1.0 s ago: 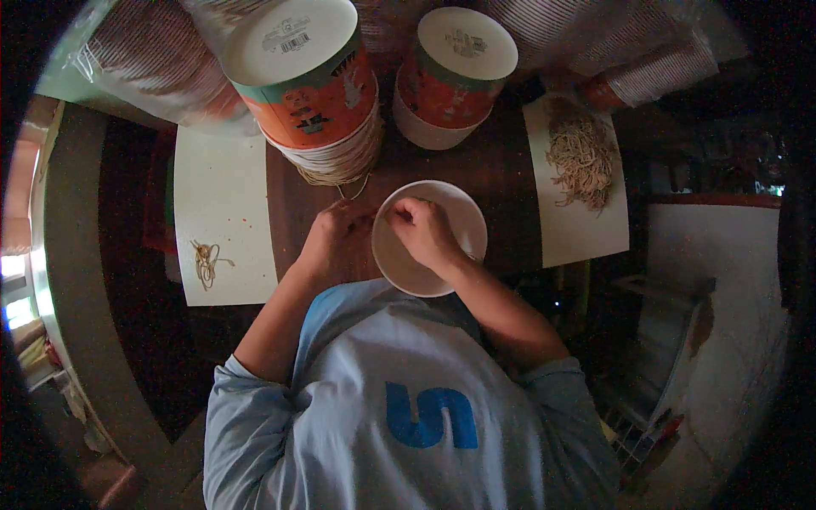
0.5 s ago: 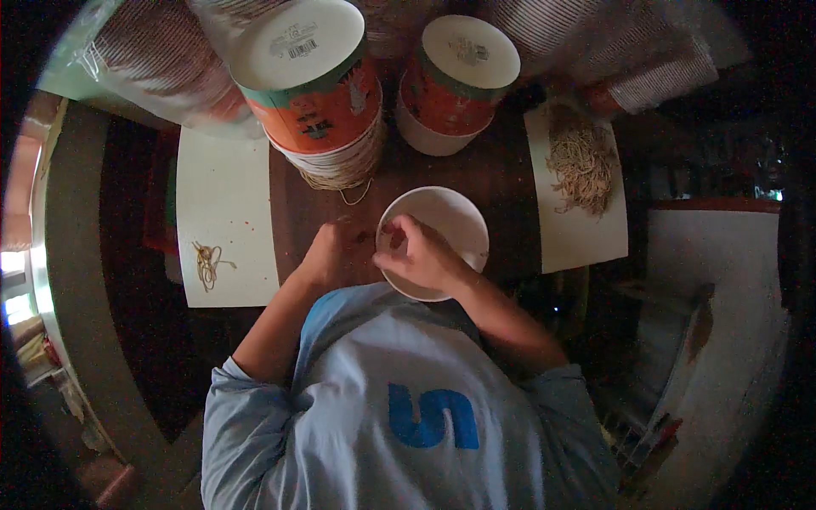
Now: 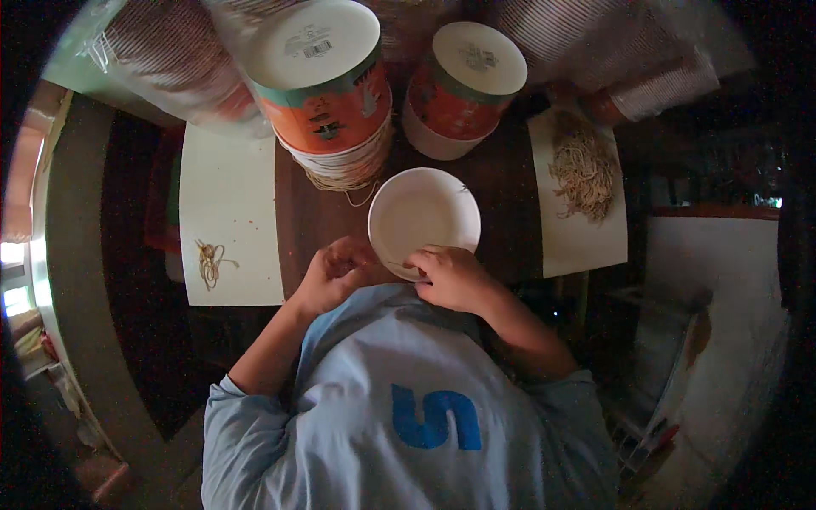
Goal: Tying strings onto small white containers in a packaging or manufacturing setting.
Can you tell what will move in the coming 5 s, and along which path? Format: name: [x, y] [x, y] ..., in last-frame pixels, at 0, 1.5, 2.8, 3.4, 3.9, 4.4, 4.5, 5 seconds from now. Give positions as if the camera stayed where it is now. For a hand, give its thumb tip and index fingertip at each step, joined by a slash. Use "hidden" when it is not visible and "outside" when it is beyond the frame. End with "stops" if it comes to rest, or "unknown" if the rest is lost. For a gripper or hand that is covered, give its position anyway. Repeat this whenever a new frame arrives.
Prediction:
white paper tub: [425, 223] [417, 222] [422, 196] [419, 198] [410, 195] stops
piece of tan string: [395, 264] [381, 246] [399, 253] stops
left hand: [367, 274]/[369, 267] [359, 256]/[361, 259] [389, 255]/[386, 253] [389, 255]/[389, 257] [389, 256]/[388, 256] [393, 260]/[390, 258] [392, 261]/[389, 258] [393, 272]/[390, 260]
right hand: [421, 281]/[417, 264] [399, 256]/[394, 247] [415, 263]/[419, 259] [409, 267]/[412, 253] [406, 258]/[398, 254] stops

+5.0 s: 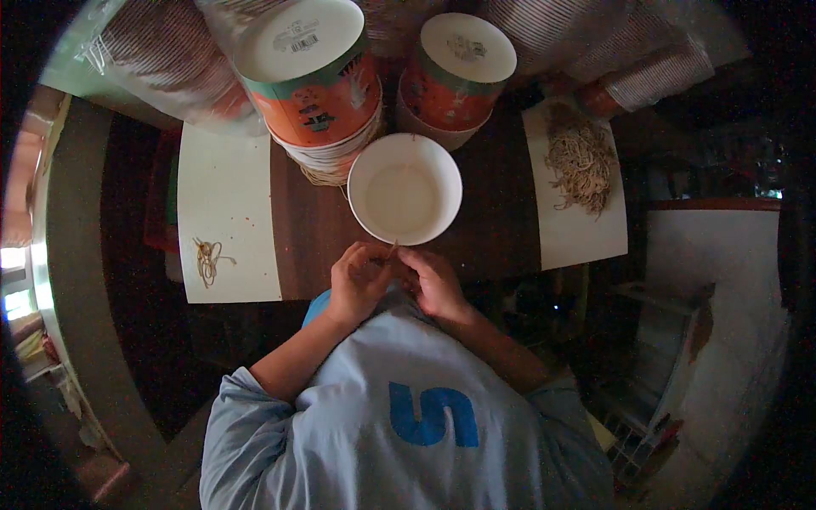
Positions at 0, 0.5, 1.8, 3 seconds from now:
white paper tub: [404, 189] [404, 187] [393, 198] [403, 222]
piece of tan string: [394, 249] [391, 250] [385, 259] [375, 267]
left hand: [388, 266]/[386, 255] [390, 263]/[389, 258] [378, 267]/[381, 268] [346, 250]/[360, 251]
right hand: [406, 248]/[393, 249] [404, 246]/[394, 247] [407, 267]/[401, 255] [392, 274]/[394, 269]

